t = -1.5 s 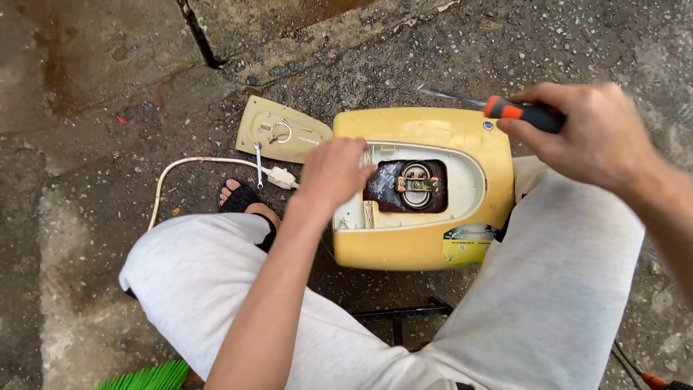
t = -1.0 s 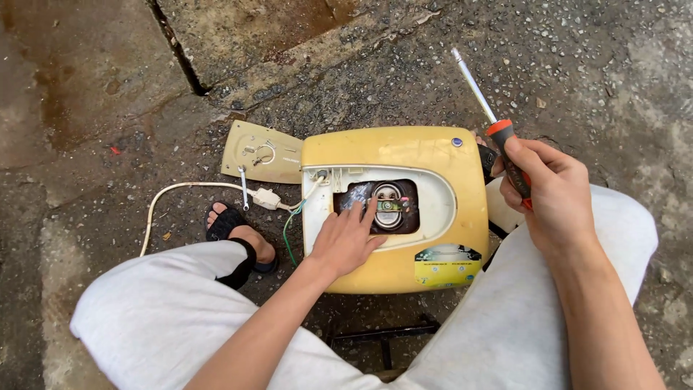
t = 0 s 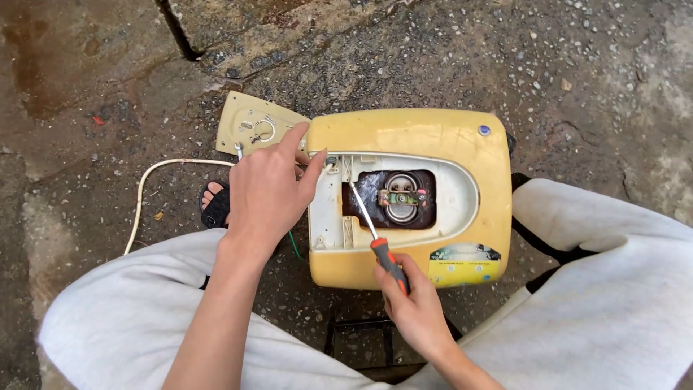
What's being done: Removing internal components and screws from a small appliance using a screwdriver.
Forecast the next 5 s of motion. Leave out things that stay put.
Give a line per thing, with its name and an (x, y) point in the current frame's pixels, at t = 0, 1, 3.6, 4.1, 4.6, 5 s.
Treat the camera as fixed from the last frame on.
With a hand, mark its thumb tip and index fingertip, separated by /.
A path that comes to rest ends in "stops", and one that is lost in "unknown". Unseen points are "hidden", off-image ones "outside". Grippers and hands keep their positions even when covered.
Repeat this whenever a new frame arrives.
orange and gray screwdriver: (380, 247) (341, 284) hidden hidden (339, 341) (339, 325)
green wire of the power cord: (293, 245) (293, 245) (293, 245) (293, 245) (293, 245) (331, 191)
left hand: (316, 157)/(302, 129) (255, 143)/(242, 128) (265, 184)/(269, 194) (268, 185)/(267, 189) (259, 172)/(268, 182) (336, 189)/(328, 185)
right hand: (384, 272)/(380, 269) (351, 309)/(357, 303) unknown

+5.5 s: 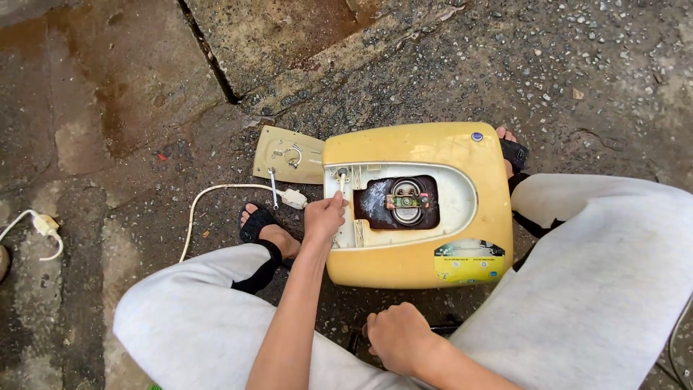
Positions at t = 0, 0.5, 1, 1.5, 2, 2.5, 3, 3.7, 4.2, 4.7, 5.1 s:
orange and gray screwdriver: (365, 331) (363, 329) (362, 331) (387, 325) (415, 319) (412, 321) (403, 316) (419, 316) (473, 205) (469, 204) (467, 204)
green wire of the power cord: (329, 237) (331, 281) (313, 273) (343, 277) (369, 249) (359, 219) (343, 224) (335, 229) (334, 229) (334, 229) (340, 228)
left hand: (340, 196)/(346, 206) (333, 188)/(342, 203) (317, 232)/(321, 237) (332, 231)/(331, 253) (343, 217)/(354, 232) (331, 213)/(337, 225) (397, 221)/(388, 214) (398, 223)/(390, 221) (407, 219)/(394, 217) (425, 220)/(414, 220) (422, 213)/(413, 216)
right hand: (372, 350)/(386, 330) (372, 349)/(385, 328) (370, 350)/(385, 330) (382, 345)/(398, 326) (421, 338)/(443, 326) (419, 338)/(442, 326) (411, 330)/(432, 317) (438, 328)/(451, 317) (496, 224)/(495, 203) (487, 217)/(487, 197) (484, 218)/(486, 199)

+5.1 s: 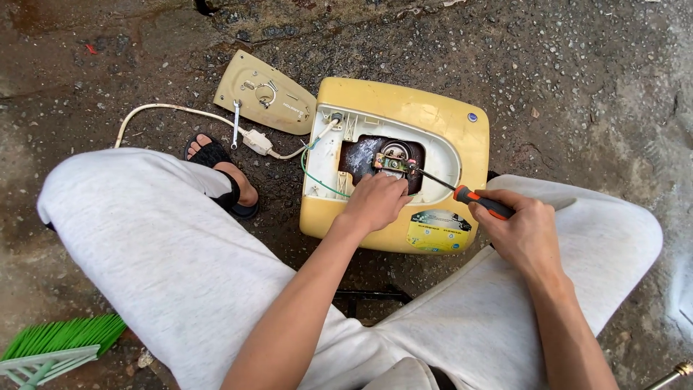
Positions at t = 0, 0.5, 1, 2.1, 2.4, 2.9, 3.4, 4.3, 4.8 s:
orange and gray screwdriver: (462, 194) (436, 146) (436, 159) (453, 157) (461, 157) (457, 158) (465, 147) (405, 189) (400, 195)
left hand: (407, 198)/(397, 199) (403, 195)/(394, 198) (398, 189)/(394, 195) (391, 183)/(387, 188) (393, 182)/(388, 187) (395, 182)/(390, 185) (400, 182)/(393, 184) (389, 182)/(381, 191) (389, 182)/(380, 191)
right hand: (476, 209)/(479, 193) (445, 143)/(465, 151) (456, 159)/(474, 159) (488, 154)/(476, 143) (457, 156)/(492, 160) (455, 147)/(490, 157) (488, 153)/(504, 132) (404, 210)/(411, 190) (400, 218)/(409, 194)

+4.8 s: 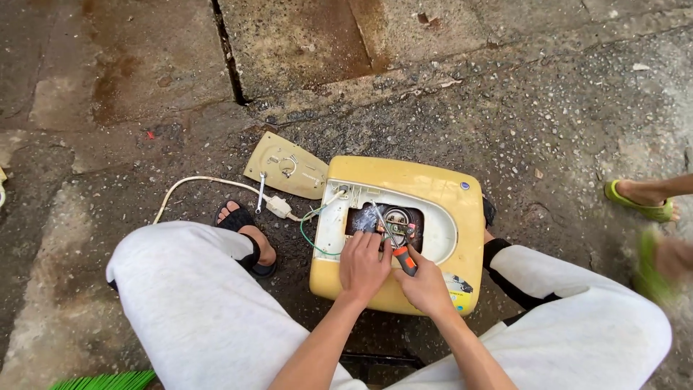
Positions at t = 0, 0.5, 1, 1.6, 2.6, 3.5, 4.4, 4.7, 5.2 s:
orange and gray screwdriver: (401, 251) (393, 251) (413, 227) (412, 219) (473, 203) (460, 205) (454, 258) (447, 249) (451, 229)
green wire of the power cord: (329, 253) (330, 249) (329, 249) (329, 247) (342, 244) (342, 243) (365, 266) (368, 268) (344, 244)
left hand: (389, 239)/(381, 247) (384, 235)/(379, 238) (383, 234)/(381, 235) (382, 231)/(379, 231) (403, 235)/(398, 232) (403, 236)/(401, 234) (415, 260)/(423, 272) (421, 260)/(419, 274) (404, 244)/(398, 231)
right hand: (400, 274)/(411, 249) (393, 275)/(413, 242) (406, 248)/(413, 255) (407, 236)/(418, 247) (453, 208)/(450, 218) (443, 212)/(440, 221) (429, 255)/(426, 259) (422, 251)/(421, 257) (425, 236)/(429, 243)

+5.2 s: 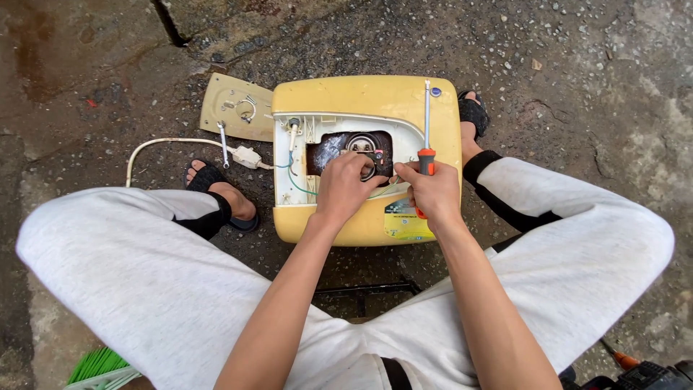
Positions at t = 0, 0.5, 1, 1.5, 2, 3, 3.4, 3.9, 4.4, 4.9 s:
orange and gray screwdriver: (427, 154) (418, 145) (410, 165) (422, 152) (435, 158) (420, 163) (409, 167) (390, 163) (386, 157) (380, 161)
green wire of the power cord: (312, 193) (317, 195) (314, 193) (307, 196) (312, 202) (317, 212) (320, 208) (320, 203) (318, 203) (296, 199)
left hand: (379, 181)/(370, 167) (380, 168)/(375, 165) (378, 167)/(374, 167) (379, 176)/(366, 178) (374, 183)/(373, 188) (366, 185)/(369, 195) (368, 180)/(370, 193) (369, 181)/(370, 191) (369, 186)/(372, 188) (355, 181)/(352, 171)
right hand: (398, 168)/(405, 175) (388, 158)/(397, 167) (378, 167)/(383, 173) (397, 164)/(397, 164) (412, 146)/(411, 164) (399, 157)/(395, 166) (386, 170)/(386, 181) (379, 175)/(379, 184) (374, 172)/(375, 180) (375, 180)/(377, 185)

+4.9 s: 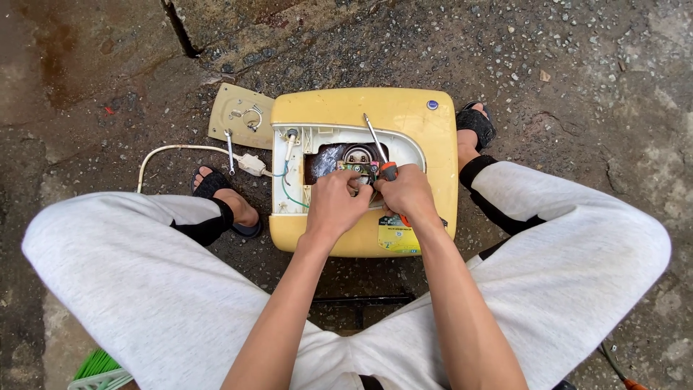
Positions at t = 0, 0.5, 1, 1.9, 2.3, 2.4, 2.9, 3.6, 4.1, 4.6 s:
left hand: (361, 188)/(359, 178) (372, 183)/(363, 164) (373, 180)/(370, 166) (371, 186)/(372, 159) (373, 186)/(372, 161) (373, 187)/(372, 161) (369, 188)/(371, 165) (372, 206)/(367, 203) (371, 202)/(373, 204) (372, 201)/(376, 199)
right hand: (383, 187)/(385, 192) (383, 187)/(385, 191) (385, 185)/(386, 189) (385, 185)/(386, 190) (385, 184)/(386, 189) (386, 184)/(386, 189) (387, 185)/(387, 189) (387, 185)/(388, 187) (387, 187)/(388, 188) (385, 179)/(399, 175)

